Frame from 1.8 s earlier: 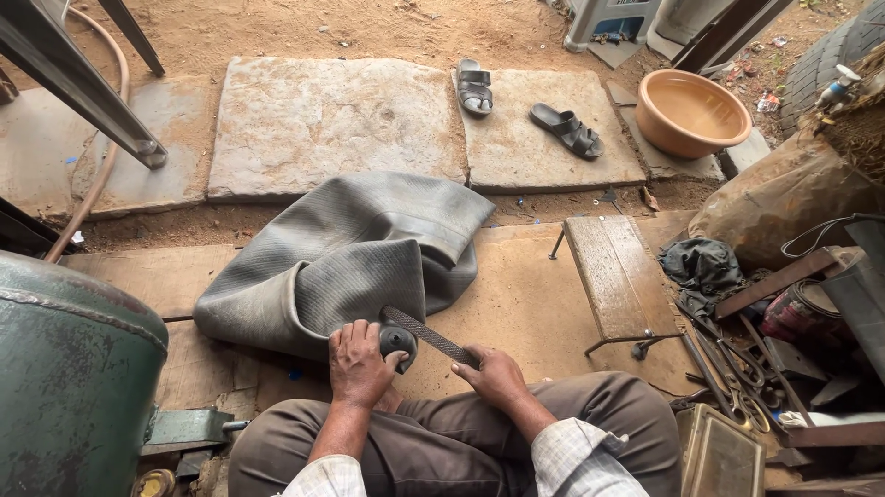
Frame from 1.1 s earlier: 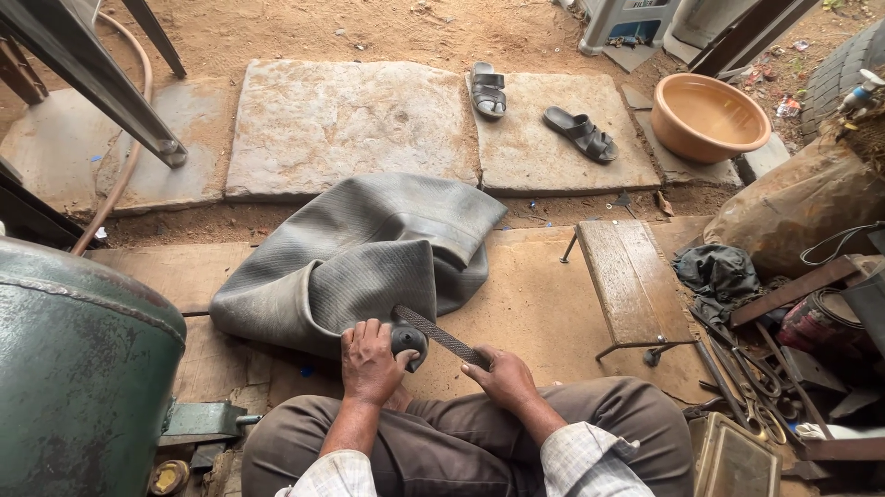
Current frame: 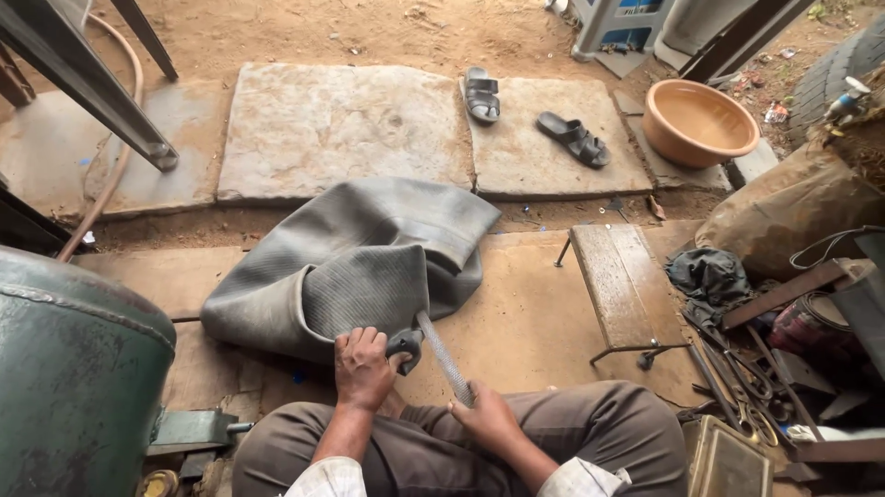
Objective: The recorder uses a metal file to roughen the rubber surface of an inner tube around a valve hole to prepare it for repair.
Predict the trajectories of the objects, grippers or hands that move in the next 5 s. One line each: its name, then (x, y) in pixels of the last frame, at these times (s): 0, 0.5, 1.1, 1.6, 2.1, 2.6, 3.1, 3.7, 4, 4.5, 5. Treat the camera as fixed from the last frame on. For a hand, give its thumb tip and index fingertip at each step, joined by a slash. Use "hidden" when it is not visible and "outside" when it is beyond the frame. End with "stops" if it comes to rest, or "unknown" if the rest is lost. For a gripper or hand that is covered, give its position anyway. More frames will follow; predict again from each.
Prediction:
long metal file: (448, 366) (449, 363) (448, 364) (448, 362) (447, 364) (448, 362) (451, 368) (447, 357) (447, 354) (461, 357) (511, 357)
left hand: (409, 357)/(386, 351) (415, 359)/(385, 343) (416, 361)/(381, 327) (417, 360)/(381, 327) (416, 361)/(383, 331) (416, 355)/(387, 346) (419, 362)/(389, 342) (413, 351)/(390, 349) (415, 352)/(388, 348) (410, 348)/(389, 345) (416, 349)/(391, 341)
right hand: (450, 405)/(466, 395) (450, 403)/(465, 397) (451, 404)/(465, 400) (450, 403)/(464, 400) (450, 403)/(466, 397) (451, 401)/(464, 397) (453, 404)/(466, 398) (452, 399)/(465, 396) (452, 397)/(465, 392) (458, 392)/(464, 389) (453, 341)/(446, 329)

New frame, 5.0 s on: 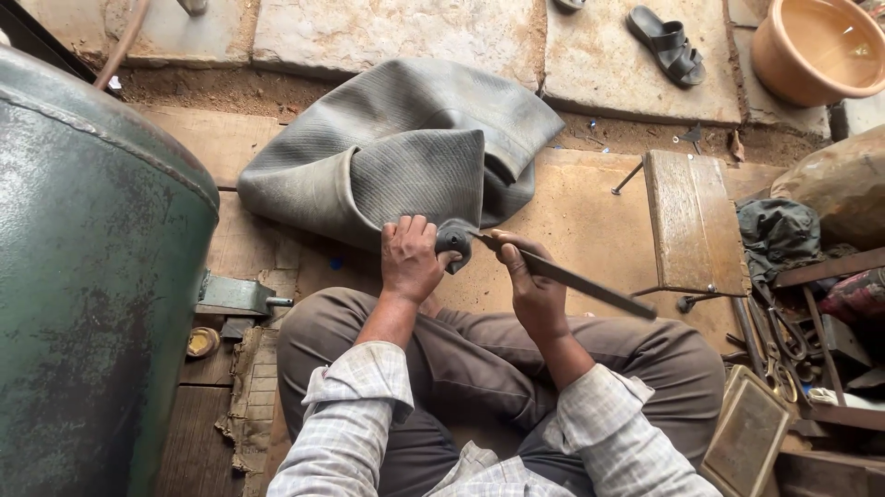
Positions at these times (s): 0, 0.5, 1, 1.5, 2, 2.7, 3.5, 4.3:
long metal file: (567, 277) (549, 247) (535, 252) (564, 255) (555, 300) (558, 289) (546, 260) (561, 261)
right hand: (506, 252)/(500, 238) (492, 238)/(487, 231) (490, 244)/(484, 240) (502, 247)/(497, 243) (495, 269)/(493, 253) (496, 269)/(493, 255) (490, 248)/(484, 241) (533, 248)/(513, 249)

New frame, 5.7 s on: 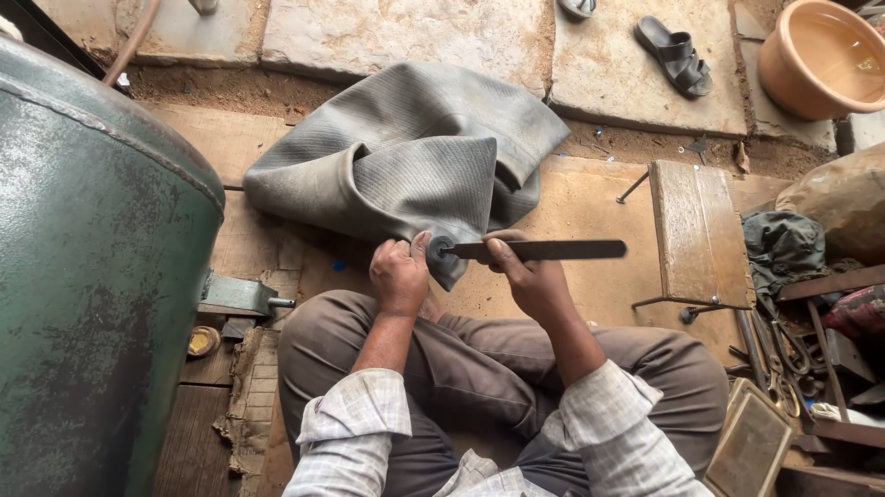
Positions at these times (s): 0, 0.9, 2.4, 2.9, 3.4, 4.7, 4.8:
long metal file: (536, 250) (509, 260) (507, 273) stops
right hand: (493, 242)/(485, 239) (553, 269)/(541, 236) (545, 298)/(554, 281) (543, 293)/(553, 261) (550, 278)/(558, 270) (560, 290)/(564, 261) (558, 292)/(561, 267)

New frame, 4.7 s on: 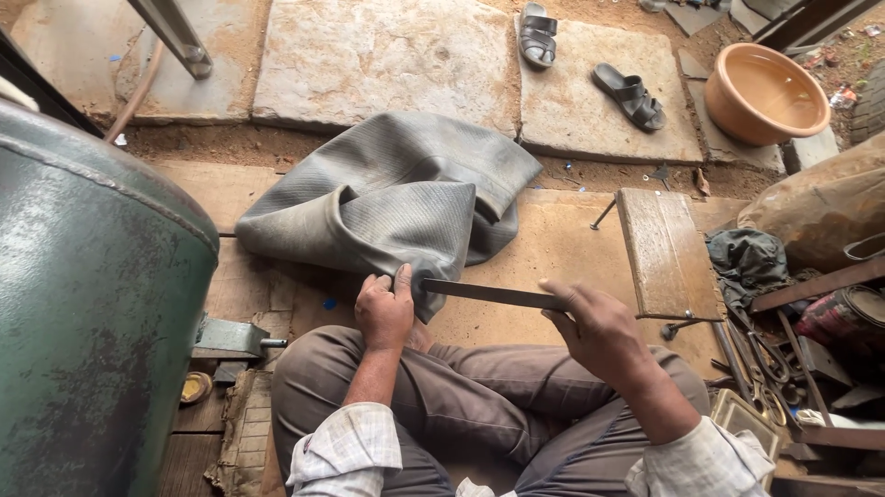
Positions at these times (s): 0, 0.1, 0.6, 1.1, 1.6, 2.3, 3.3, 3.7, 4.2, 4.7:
right hand: (544, 313)/(545, 285) (542, 315)/(543, 291) (553, 305)/(543, 302) (536, 305)/(529, 291) (548, 304)/(535, 283) (557, 290)/(551, 275) (541, 299)/(533, 281) (564, 289)/(555, 283) (555, 286)/(550, 291) (552, 302)/(544, 291)

